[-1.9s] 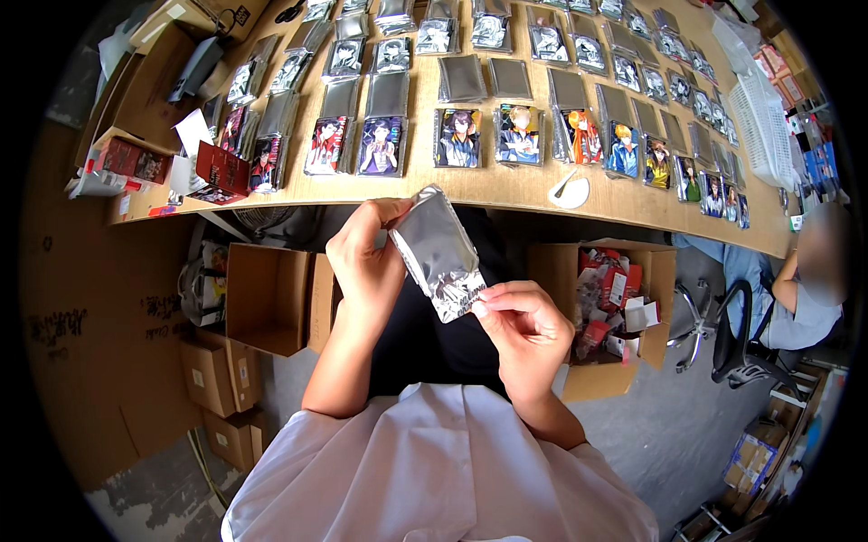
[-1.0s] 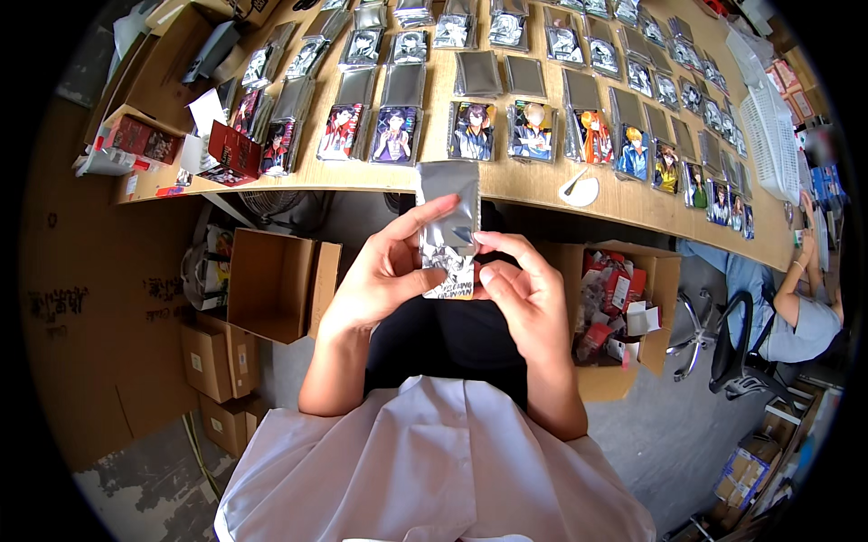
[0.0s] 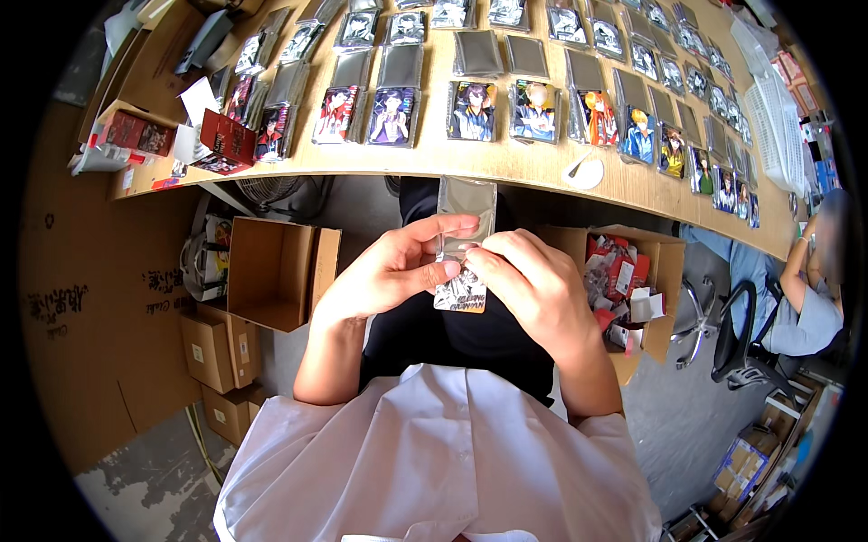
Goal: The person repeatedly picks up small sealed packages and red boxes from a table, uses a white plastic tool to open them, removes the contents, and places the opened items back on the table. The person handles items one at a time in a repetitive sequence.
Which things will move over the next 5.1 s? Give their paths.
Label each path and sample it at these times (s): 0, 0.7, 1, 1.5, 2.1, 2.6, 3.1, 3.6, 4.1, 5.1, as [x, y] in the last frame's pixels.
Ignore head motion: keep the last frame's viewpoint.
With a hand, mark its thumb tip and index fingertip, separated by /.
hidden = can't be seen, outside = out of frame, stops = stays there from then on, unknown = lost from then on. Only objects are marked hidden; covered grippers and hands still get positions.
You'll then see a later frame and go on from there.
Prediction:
silver foil pouch: [467, 220] [466, 219] [466, 216] [471, 215] [470, 189] [454, 162] [448, 142] [472, 140] [474, 136] [450, 133]
black-and-white manga card: [461, 285] [466, 277] [466, 276] [468, 283] [476, 256] [468, 229] [464, 211] [485, 213] [491, 207] [466, 205]
left hand: [455, 273]/[473, 225] [455, 245]/[476, 232] [452, 241]/[473, 230] [461, 252]/[479, 236] [459, 221]/[480, 210] [441, 198]/[463, 180] [430, 175]/[453, 157] [457, 177]/[477, 157] [461, 174]/[482, 153] [434, 172]/[457, 148]
right hand: [485, 266]/[483, 253] [478, 245]/[487, 241] [475, 249]/[488, 243] [482, 262]/[492, 252] [491, 230]/[498, 218] [478, 243]/[485, 213] [473, 244]/[492, 202] [492, 244]/[512, 199] [505, 239]/[529, 191] [493, 235]/[507, 185]

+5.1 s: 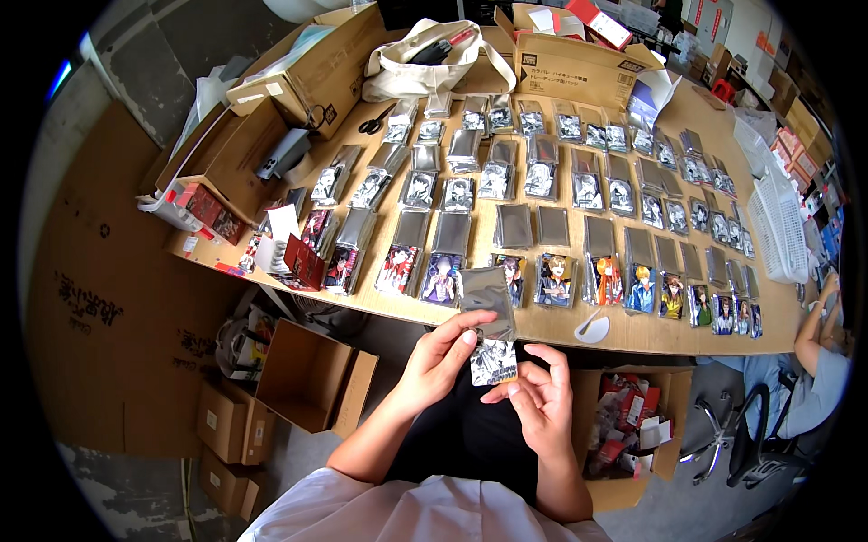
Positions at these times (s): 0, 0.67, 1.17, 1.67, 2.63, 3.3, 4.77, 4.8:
silver foil pouch: [487, 304] [490, 272] [517, 240] [502, 283] [464, 319] [502, 125] hidden hidden
black-and-white manga card: [494, 360] [496, 329] [531, 295] [510, 320] hidden hidden hidden hidden
left hand: [472, 333]/[491, 315] [471, 304]/[487, 289] [500, 257]/[478, 219] [478, 245]/[498, 246] [445, 302]/[464, 276] [433, 313]/[433, 304] [293, 272]/[287, 264] [284, 269]/[279, 264]
right hand: [512, 384]/[527, 345] [507, 358]/[522, 319] [535, 307]/[543, 276] [514, 334]/[532, 295] [467, 351]/[483, 324] [514, 133]/[513, 124] [503, 249]/[502, 244] [511, 267]/[511, 262]

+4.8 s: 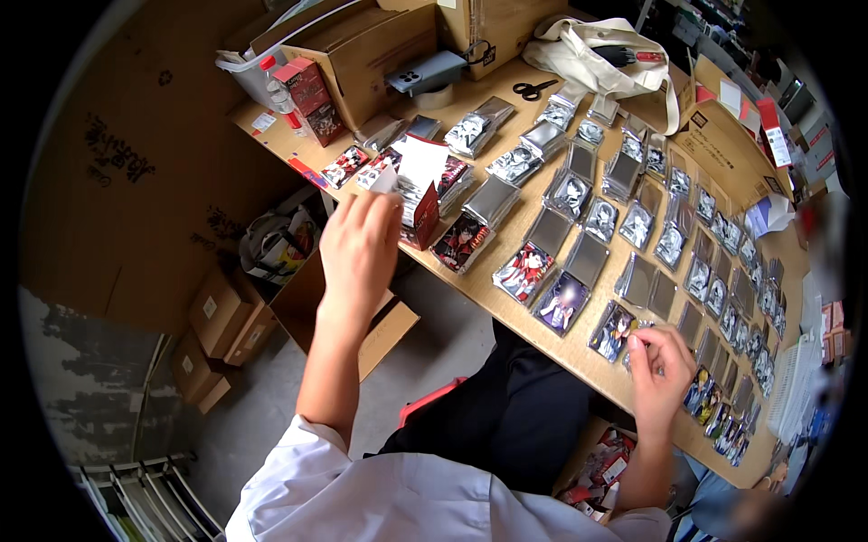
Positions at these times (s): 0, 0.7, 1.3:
left hand: [401, 216]/[399, 210] [380, 191]/[379, 183] [328, 166]/[333, 165]
right hand: [639, 335]/[643, 332] [650, 421]/[648, 420] [647, 402]/[657, 405]

